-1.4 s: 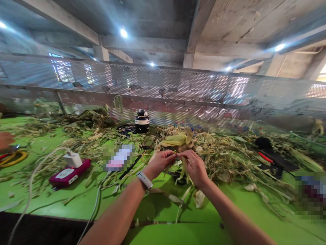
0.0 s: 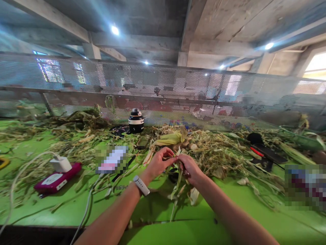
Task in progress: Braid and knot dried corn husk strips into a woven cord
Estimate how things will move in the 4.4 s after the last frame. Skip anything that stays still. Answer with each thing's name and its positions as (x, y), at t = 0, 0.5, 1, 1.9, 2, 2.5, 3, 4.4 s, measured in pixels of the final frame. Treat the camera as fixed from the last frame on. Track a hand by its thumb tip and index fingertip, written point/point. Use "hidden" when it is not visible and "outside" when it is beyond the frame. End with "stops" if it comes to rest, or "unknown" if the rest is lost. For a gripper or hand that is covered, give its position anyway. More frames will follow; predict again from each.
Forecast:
braided corn husk strip: (179, 161) (173, 156) (172, 155) (173, 157) (173, 157) (173, 158) (173, 154) (172, 163)
left hand: (178, 159)/(173, 157) (168, 152)/(165, 152) unknown
right hand: (175, 154)/(179, 163) (182, 152)/(178, 151) (176, 152)/(178, 158) (175, 157)/(178, 160) (175, 158)/(178, 160) (175, 156)/(177, 160) (178, 153)/(175, 155) (171, 160)/(178, 168)

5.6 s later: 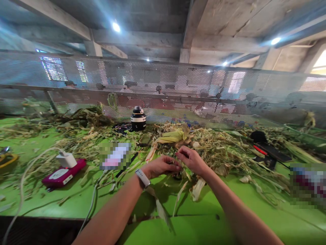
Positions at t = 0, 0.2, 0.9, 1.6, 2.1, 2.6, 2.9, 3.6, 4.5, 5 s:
braided corn husk strip: (181, 165) (183, 167) (183, 162) (177, 150) (177, 146) (174, 150) (173, 150) (176, 150) (180, 169) (181, 161)
left hand: (182, 170)/(179, 170) (184, 178)/(183, 178) (183, 169)/(182, 170) (177, 155)/(175, 151) (175, 150)/(174, 147) (173, 146)/(172, 145) (170, 144)/(170, 143) (175, 151)/(175, 146) (184, 171)/(182, 171) (186, 168)/(178, 175)
right hand: (176, 154)/(178, 159) (177, 150)/(180, 156) (181, 145)/(180, 151) (180, 148)/(182, 154) (187, 144)/(187, 146) (172, 156)/(176, 164) (174, 157)/(179, 165) (179, 148)/(180, 153) (174, 155)/(174, 156) (178, 150)/(179, 152)

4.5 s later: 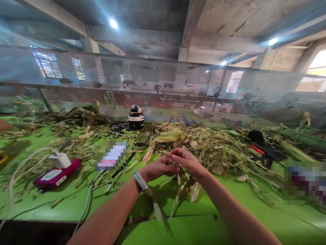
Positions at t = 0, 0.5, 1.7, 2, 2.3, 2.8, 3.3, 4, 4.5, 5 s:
braided corn husk strip: (178, 169) (179, 161) (175, 149) (171, 146) (175, 147) (175, 151) (173, 148) (174, 155) (175, 149) (176, 150)
left hand: (182, 171)/(180, 171) (184, 168)/(176, 175) (175, 150)/(176, 152) (174, 149)/(175, 145) (154, 136)/(168, 149) (175, 153)/(173, 149) (175, 154)/(171, 154) (176, 151)/(174, 159) (173, 147)/(173, 150) (176, 150)/(173, 153)
right hand: (172, 154)/(172, 155) (176, 150)/(177, 152) (178, 148)/(181, 152) (179, 148)/(181, 152) (179, 148)/(180, 151) (178, 151)/(174, 150) (178, 153)/(173, 152) (177, 154)/(174, 153) (177, 150)/(179, 154) (177, 150)/(178, 153)

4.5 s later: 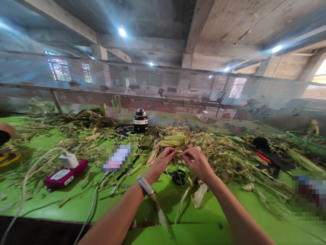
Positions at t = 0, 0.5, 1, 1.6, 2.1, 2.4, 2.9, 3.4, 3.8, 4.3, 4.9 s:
braided corn husk strip: (179, 154) (180, 155) (181, 162) (179, 155) (176, 155) (175, 156) (176, 156) (184, 169) (186, 170) (184, 165) (180, 161)
left hand: (178, 152)/(177, 154) (180, 155)/(177, 157) (185, 164)/(180, 168) (179, 155)/(176, 159) (179, 154)/(174, 158) (177, 152)/(173, 157) (177, 153)/(173, 155) (187, 169)/(183, 167) (188, 175)/(184, 175) (185, 164)/(182, 168) (182, 160)/(177, 164)
right hand: (181, 155)/(183, 158) (181, 155)/(181, 158) (182, 155)/(181, 155) (185, 151)/(185, 153) (175, 162)/(178, 169) (174, 163)/(178, 171) (175, 163)/(179, 171) (179, 155)/(179, 163) (177, 158)/(178, 159) (182, 151)/(182, 159) (180, 155)/(183, 162)

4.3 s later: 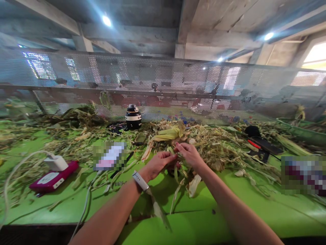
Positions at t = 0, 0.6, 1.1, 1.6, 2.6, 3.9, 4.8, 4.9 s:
braided corn husk strip: (178, 157) (174, 154) (175, 154) (167, 149) (166, 145) (172, 141) (173, 148) (174, 148)
left hand: (179, 156)/(176, 161) (176, 153)/(172, 157) (176, 154)/(172, 158) (167, 143)/(168, 142) (164, 145)/(164, 139) (169, 146)/(167, 143) (175, 156)/(173, 152) (173, 156)/(174, 152)
right hand: (175, 144)/(176, 152) (174, 148)/(178, 154) (176, 145)/(180, 152) (165, 158)/(169, 155) (171, 152)/(170, 154) (179, 144)/(182, 141) (174, 149)/(174, 151) (175, 149)/(175, 151)

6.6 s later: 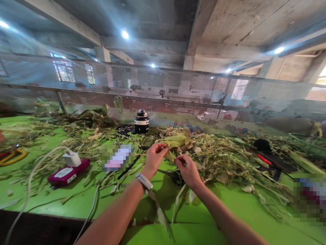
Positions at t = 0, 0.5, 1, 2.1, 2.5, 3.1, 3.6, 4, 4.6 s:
braided corn husk strip: (171, 154) (169, 156) (174, 153) (174, 149) (174, 157) (176, 157) (176, 155) (177, 158) (178, 161)
left hand: (171, 149)/(167, 147) (170, 150)/(167, 148) (174, 154)/(174, 153) (171, 152)/(168, 151) (174, 155)/(171, 154) (177, 155)/(169, 154) (178, 157)/(170, 154) (177, 159)/(172, 156) (179, 163)/(177, 160)
right hand: (176, 159)/(176, 163) (174, 163)/(171, 164) (177, 159)/(177, 162) (187, 158)/(183, 152) (178, 159)/(175, 158) (179, 161)/(180, 170) (180, 161)/(182, 171) (179, 161)/(181, 170) (177, 158)/(179, 158)

